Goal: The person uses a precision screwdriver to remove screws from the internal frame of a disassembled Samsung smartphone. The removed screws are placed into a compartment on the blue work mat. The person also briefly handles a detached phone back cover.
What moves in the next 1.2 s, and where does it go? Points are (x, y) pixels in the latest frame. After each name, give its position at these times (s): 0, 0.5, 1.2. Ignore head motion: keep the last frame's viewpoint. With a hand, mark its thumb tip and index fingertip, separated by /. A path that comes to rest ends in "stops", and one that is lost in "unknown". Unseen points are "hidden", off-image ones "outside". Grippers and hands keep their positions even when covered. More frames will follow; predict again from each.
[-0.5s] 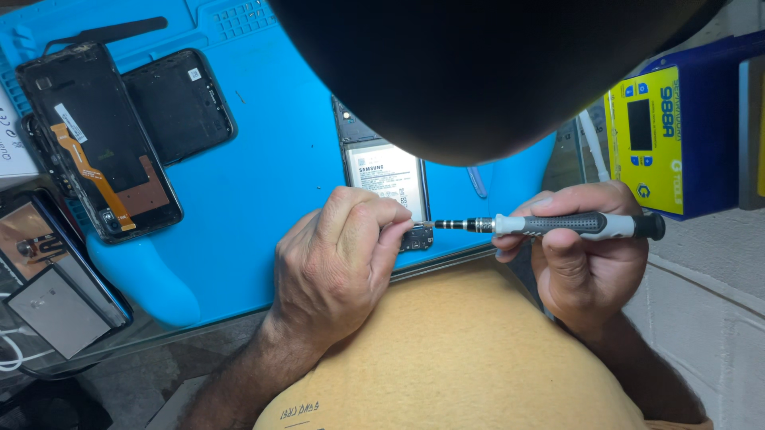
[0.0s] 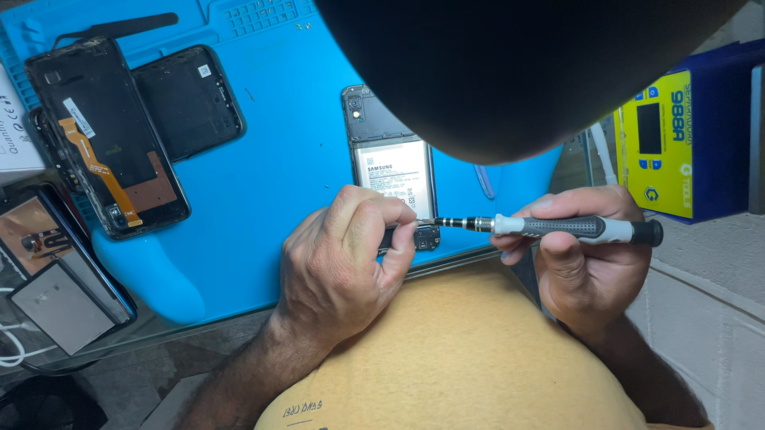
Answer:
left hand: (404, 217)/(403, 220) (408, 215)/(406, 220) (417, 226)/(409, 214)
right hand: (547, 243)/(541, 212) (556, 237)/(551, 210) (563, 240)/(556, 214)

